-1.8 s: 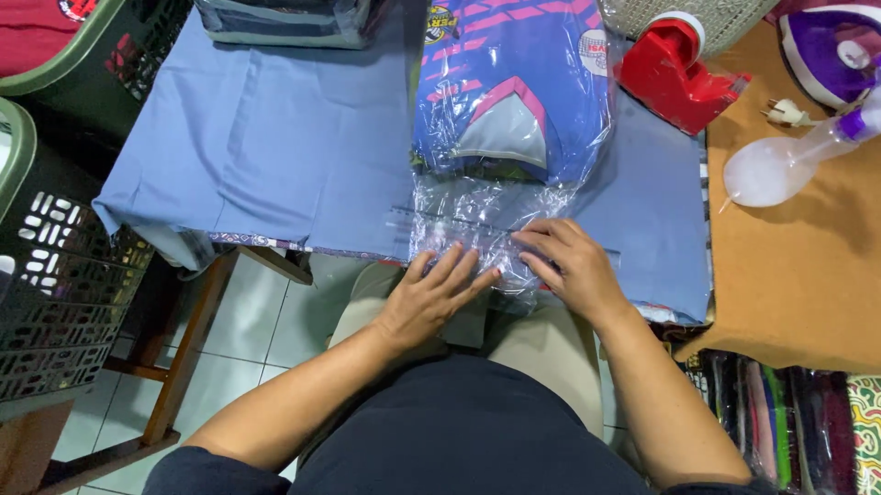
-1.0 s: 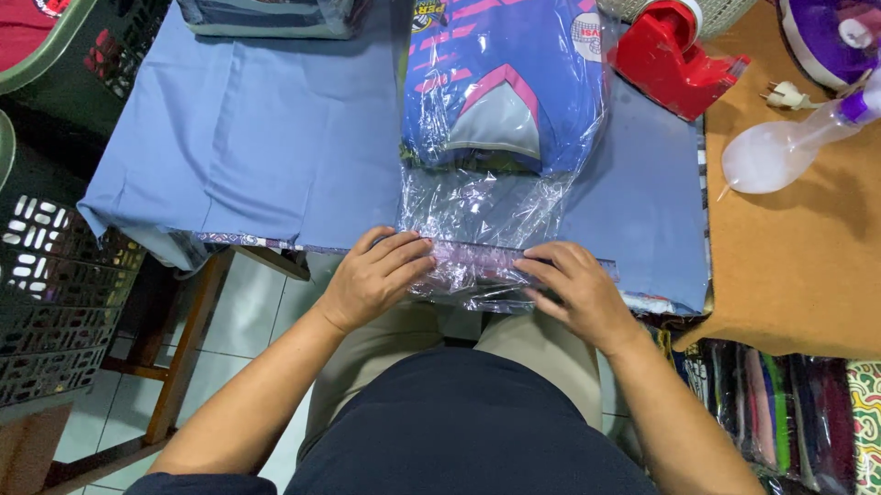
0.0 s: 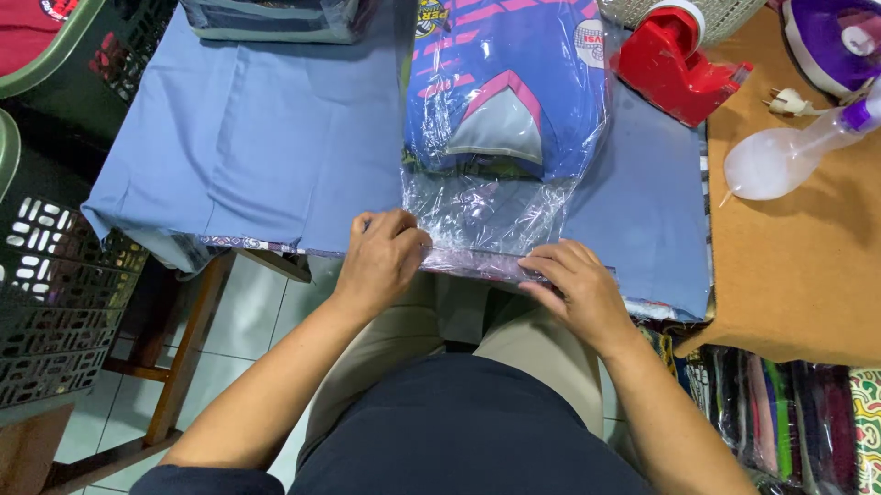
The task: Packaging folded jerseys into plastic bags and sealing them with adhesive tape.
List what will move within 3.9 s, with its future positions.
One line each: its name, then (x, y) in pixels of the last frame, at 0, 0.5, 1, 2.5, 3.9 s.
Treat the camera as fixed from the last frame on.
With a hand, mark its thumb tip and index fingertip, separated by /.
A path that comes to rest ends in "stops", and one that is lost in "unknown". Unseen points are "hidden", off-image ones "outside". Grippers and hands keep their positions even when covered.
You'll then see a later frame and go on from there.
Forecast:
transparent plastic ruler: (496, 263) (494, 256) (492, 238) (494, 196) (493, 198)
left hand: (420, 251)/(425, 244) (415, 254)/(421, 240) (413, 227)/(413, 217) (392, 189)/(395, 181) (384, 184)/(394, 177)
right hand: (526, 283)/(525, 262) (535, 271)/(530, 247) (548, 259)/(546, 235) (571, 216)/(578, 196) (573, 225)/(579, 197)

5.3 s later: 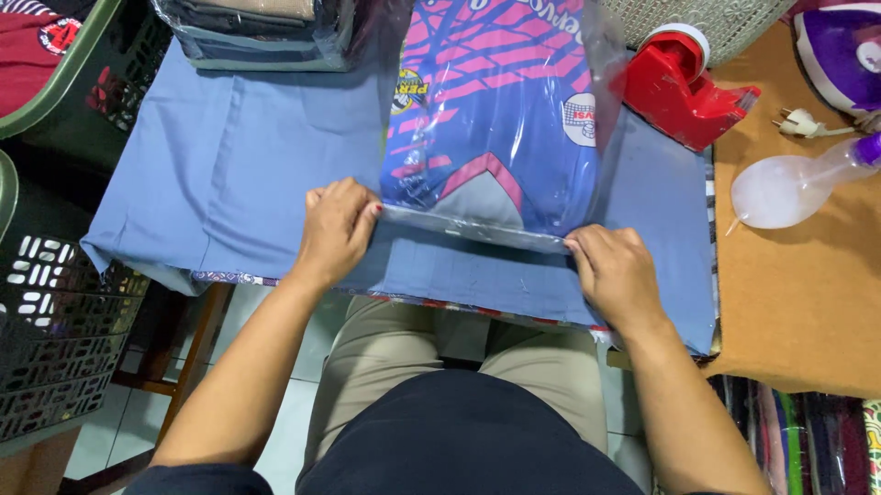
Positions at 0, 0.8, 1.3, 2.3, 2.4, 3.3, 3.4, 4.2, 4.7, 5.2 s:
clear plastic bag of folded blue and pink jerseys: (493, 107) (469, 93) (468, 97) (479, 98) (478, 96) (478, 96) (474, 95) (472, 97) (474, 101) (476, 103)
transparent plastic ruler: (485, 231) (423, 198) (426, 202) (458, 214) (457, 212) (451, 211) (446, 210) (448, 217) (465, 223) (467, 224)
left hand: (377, 209)/(374, 209) (339, 157)/(327, 150) (335, 150)/(329, 145) (419, 202)/(431, 183) (418, 201)/(432, 184) (369, 174)/(334, 158) (363, 170)/(337, 161) (352, 163)/(345, 161) (356, 173)/(352, 171) (356, 178)/(350, 178)
right hand: (568, 244)/(571, 243) (496, 232)/(502, 234) (499, 245)/(504, 226) (539, 244)/(540, 226) (540, 244)/(541, 226) (538, 250)/(538, 243) (532, 250)/(532, 244) (519, 257)/(531, 252) (543, 257)/(556, 256) (551, 260)/(558, 259)

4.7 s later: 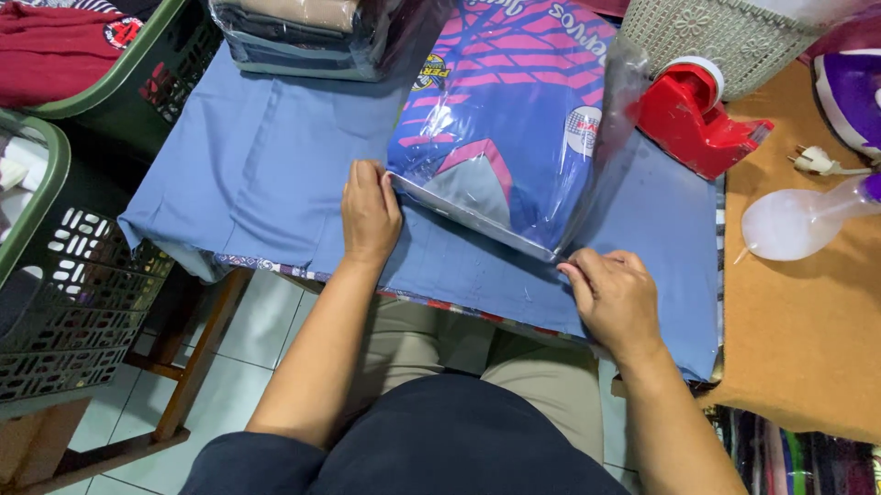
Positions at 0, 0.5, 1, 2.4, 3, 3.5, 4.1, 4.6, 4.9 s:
clear plastic bag of folded blue and pink jerseys: (501, 114) (503, 116) (507, 116) (515, 116) (514, 115) (506, 112) (512, 115) (518, 112) (517, 106)
transparent plastic ruler: (485, 230) (486, 231) (509, 240) (541, 238) (566, 249) (599, 256) (624, 268) (633, 263) (633, 263)
left hand: (384, 176)/(380, 174) (383, 180)/(378, 180) (394, 195)/(392, 187) (415, 210)/(409, 206) (410, 205)/(407, 204) (399, 194)/(395, 192) (439, 216)/(443, 167) (482, 216)/(515, 152) (483, 211)/(511, 147)
right hand: (558, 268)/(571, 268) (566, 272)/(573, 271) (596, 269)/(602, 268) (621, 259)/(620, 256) (646, 272)/(648, 270) (679, 278)/(680, 266) (589, 254)/(602, 259) (621, 234)/(629, 224) (719, 156)/(774, 93)

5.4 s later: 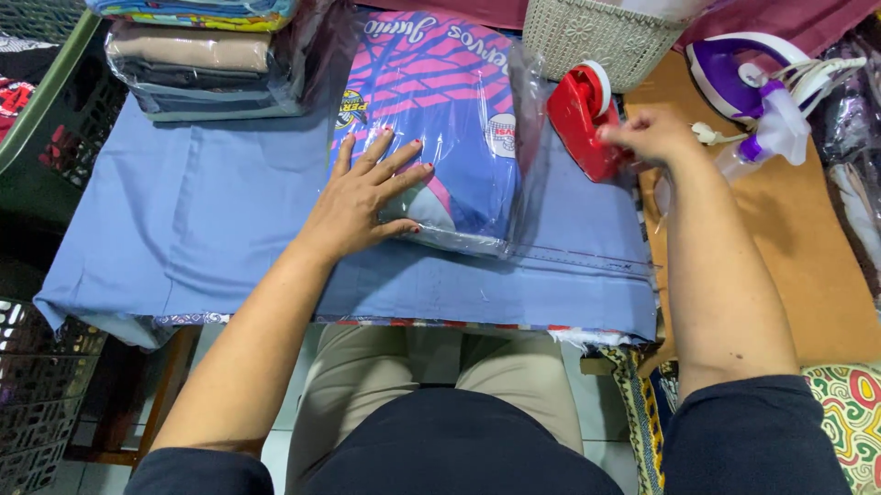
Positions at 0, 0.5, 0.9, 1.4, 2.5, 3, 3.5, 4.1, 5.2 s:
clear plastic bag of folded blue and pink jerseys: (429, 127) (427, 131) (427, 131) (421, 138) hidden (421, 128) (424, 124) (427, 127) (417, 140)
right hand: (603, 136)/(623, 141) (645, 134)/(643, 142) (622, 153)/(623, 156) (599, 172)/(599, 171) (466, 226)/(474, 221) (521, 148)/(539, 138) (621, 119)/(619, 123) (625, 149)/(623, 156) (440, 222)/(444, 221)

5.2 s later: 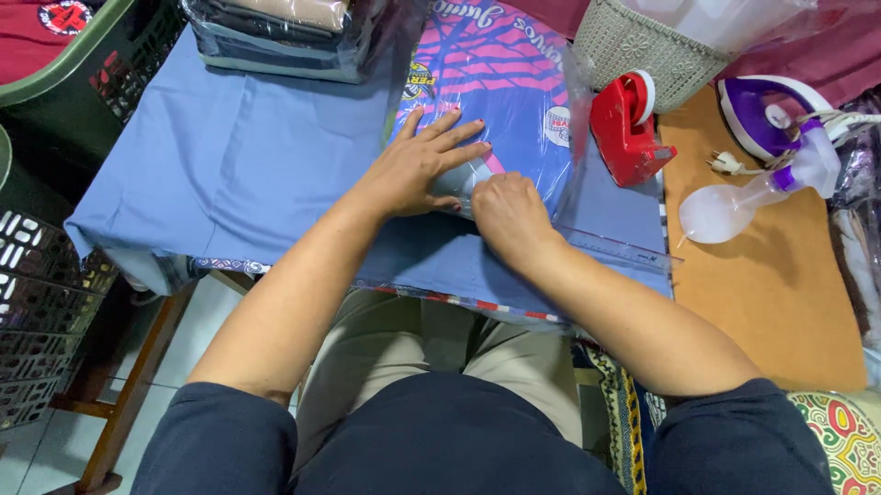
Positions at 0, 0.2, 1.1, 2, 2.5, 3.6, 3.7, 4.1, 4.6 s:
left hand: (452, 209)/(489, 148) (454, 208)/(490, 148) (409, 195)/(368, 143) (408, 194)/(378, 177) (404, 193)/(386, 180) (393, 191)/(381, 185) stops
right hand: (489, 200)/(493, 200) (499, 186)/(505, 183) (654, 134)/(656, 144) (661, 162)/(657, 168) (669, 158)/(666, 162) (639, 156)/(647, 160) (577, 175)/(582, 175) (457, 212)/(463, 203) (466, 191)/(471, 188)

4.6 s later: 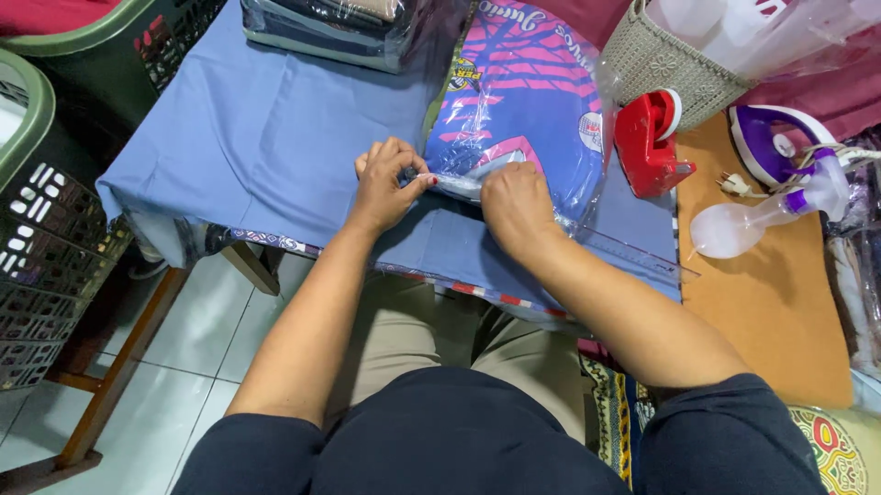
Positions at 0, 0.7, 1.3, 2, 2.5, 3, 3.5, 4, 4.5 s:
right hand: (503, 190)/(509, 187) (572, 126)/(595, 121) (690, 154)/(687, 154) (682, 186)/(675, 191) (689, 203)/(673, 202) (691, 177)/(685, 180) (678, 176)/(680, 179) (679, 174)/(678, 175) (670, 181)/(676, 185)

